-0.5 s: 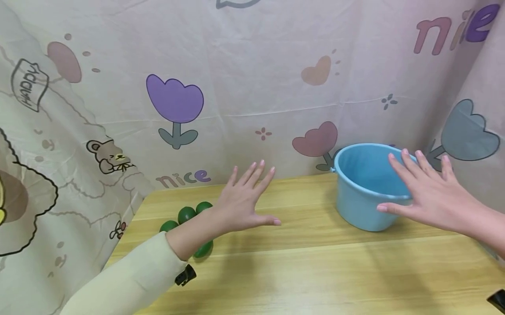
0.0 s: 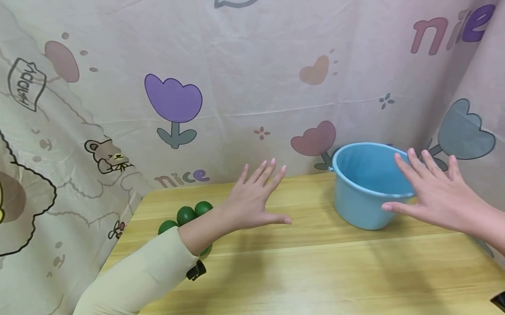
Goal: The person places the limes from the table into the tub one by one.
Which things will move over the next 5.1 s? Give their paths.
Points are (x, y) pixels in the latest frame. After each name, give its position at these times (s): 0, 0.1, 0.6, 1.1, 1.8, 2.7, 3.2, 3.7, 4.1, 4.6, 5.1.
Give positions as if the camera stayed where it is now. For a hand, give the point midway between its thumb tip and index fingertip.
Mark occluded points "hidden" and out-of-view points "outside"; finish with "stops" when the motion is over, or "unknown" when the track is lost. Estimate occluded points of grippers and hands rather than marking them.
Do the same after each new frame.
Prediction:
right hand: (391, 181) (393, 181) (398, 182) (401, 182) (405, 183) (416, 187) (419, 190) (427, 192) (425, 192) (422, 192) (423, 196)

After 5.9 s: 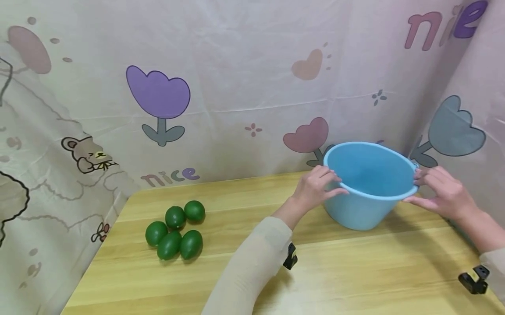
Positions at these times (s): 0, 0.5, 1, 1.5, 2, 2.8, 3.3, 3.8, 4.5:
light blue plastic tub: (368, 185) (368, 184) (363, 185) (358, 187) (353, 188) (343, 193) (336, 196) (328, 199) (315, 205)
left hand: (342, 187) (339, 187) (335, 188) (330, 191) (324, 193) (315, 200) (307, 204) (298, 208) (284, 217)
right hand: (414, 194) (414, 192) (410, 193) (403, 196) (396, 198) (387, 203) (379, 205) (370, 207) (356, 213)

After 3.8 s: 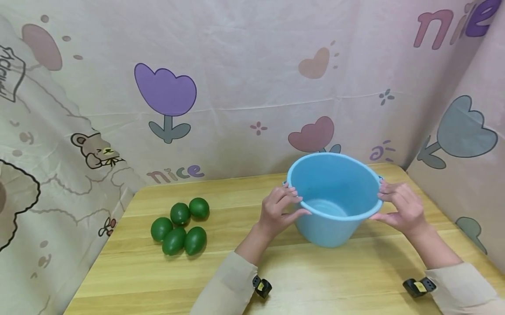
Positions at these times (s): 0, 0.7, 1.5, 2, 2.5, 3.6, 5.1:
light blue plastic tub: (333, 199) (320, 204) (301, 213) (289, 216) (282, 218) stops
left hand: (303, 207) (288, 216) (266, 231) (251, 234) (242, 238) (240, 240) (234, 237)
right hand: (376, 207) (361, 214) (341, 224) (326, 227) (319, 232) stops

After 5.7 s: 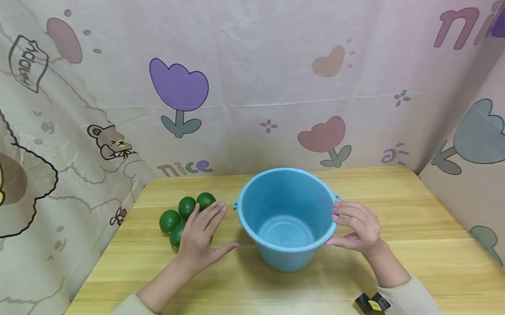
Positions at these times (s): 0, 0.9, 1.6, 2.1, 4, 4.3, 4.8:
green lime: (203, 234) (203, 234) (203, 234) (206, 233) (213, 229) (213, 225) (208, 217)
left hand: (228, 228) (216, 229) (206, 228) (204, 236) (211, 229) (212, 225) (207, 217)

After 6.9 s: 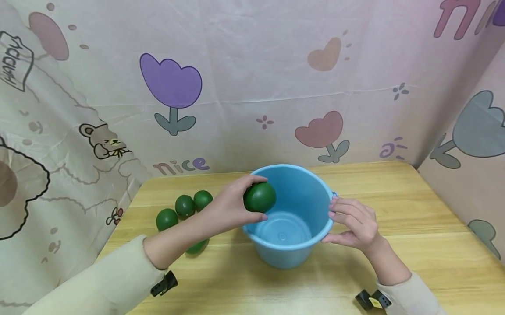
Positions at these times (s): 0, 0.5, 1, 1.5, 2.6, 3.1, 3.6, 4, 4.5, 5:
green lime: (260, 197) (273, 238) stops
left hand: (262, 199) (272, 202) (260, 192) (239, 187) (200, 183) (186, 187) (181, 198) (190, 207) (195, 218) (196, 231)

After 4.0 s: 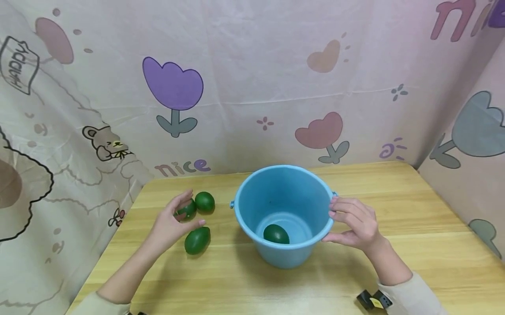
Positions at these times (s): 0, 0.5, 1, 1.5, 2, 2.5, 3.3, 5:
green lime: (197, 240) (197, 240) (197, 240) (200, 238) (197, 239) (196, 238) (199, 236) (198, 224)
left hand: (191, 207) (196, 218) (198, 232) (196, 239) (194, 242) (194, 241) (196, 238) (194, 227)

